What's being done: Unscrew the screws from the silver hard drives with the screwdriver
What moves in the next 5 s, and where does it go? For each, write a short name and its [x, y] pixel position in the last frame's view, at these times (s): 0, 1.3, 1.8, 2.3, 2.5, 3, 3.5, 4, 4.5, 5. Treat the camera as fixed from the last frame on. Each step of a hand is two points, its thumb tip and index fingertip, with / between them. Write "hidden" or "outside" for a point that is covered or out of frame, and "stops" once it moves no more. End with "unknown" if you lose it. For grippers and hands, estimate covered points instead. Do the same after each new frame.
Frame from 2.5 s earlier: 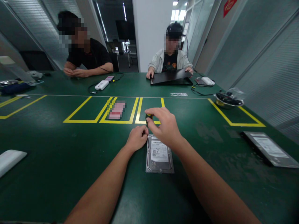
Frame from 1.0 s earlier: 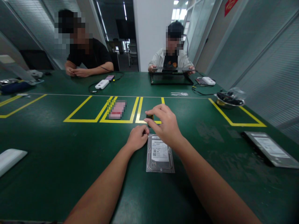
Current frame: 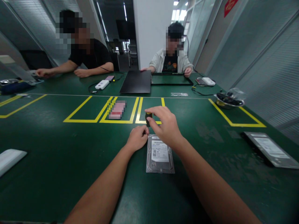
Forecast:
left hand: [146, 134]/[148, 134] [145, 134]/[147, 134] [145, 134]/[147, 135] [146, 134]/[148, 134] [145, 134]/[148, 133] [146, 131]/[148, 133] [143, 134]/[147, 135] [142, 139]/[148, 135] stops

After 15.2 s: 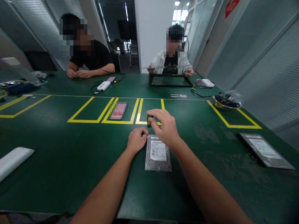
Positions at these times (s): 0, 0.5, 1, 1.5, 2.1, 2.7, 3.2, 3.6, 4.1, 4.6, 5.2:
black and yellow screwdriver: [150, 120] [150, 120] [150, 120] [150, 120] [150, 120] [156, 116] [197, 133] [196, 145] [190, 145] [189, 143] [188, 145]
left hand: [144, 135]/[147, 135] [144, 135]/[147, 135] [144, 135]/[147, 135] [144, 135]/[147, 135] [145, 135]/[147, 135] [143, 135]/[146, 132] [144, 135]/[147, 132] [157, 142]/[155, 131] [171, 165]/[167, 139] [174, 172]/[172, 145] [176, 169]/[173, 143]
right hand: [152, 119]/[147, 115] [150, 119]/[147, 115] [151, 119]/[146, 115] [151, 119]/[146, 116] [149, 120]/[146, 116] [154, 118]/[151, 108] [194, 135]/[201, 134] [194, 147]/[198, 147] [190, 148]/[190, 146] [189, 149]/[188, 146] [187, 152]/[186, 147]

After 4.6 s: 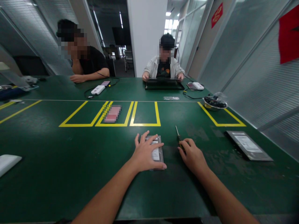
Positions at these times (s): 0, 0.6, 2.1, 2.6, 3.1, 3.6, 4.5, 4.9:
left hand: [166, 169]/[164, 144] [168, 166]/[165, 142] [167, 164]/[165, 142] [166, 159]/[163, 138] [152, 138]/[151, 134] [149, 135]/[150, 133] [149, 135]/[150, 135] [150, 137]/[151, 137]
right hand: [181, 147]/[179, 144] [178, 150]/[177, 146] [216, 127]/[219, 127] [200, 117]/[199, 117] [162, 129]/[150, 135] [159, 133]/[150, 133] [158, 165]/[155, 151] [161, 170]/[155, 152]

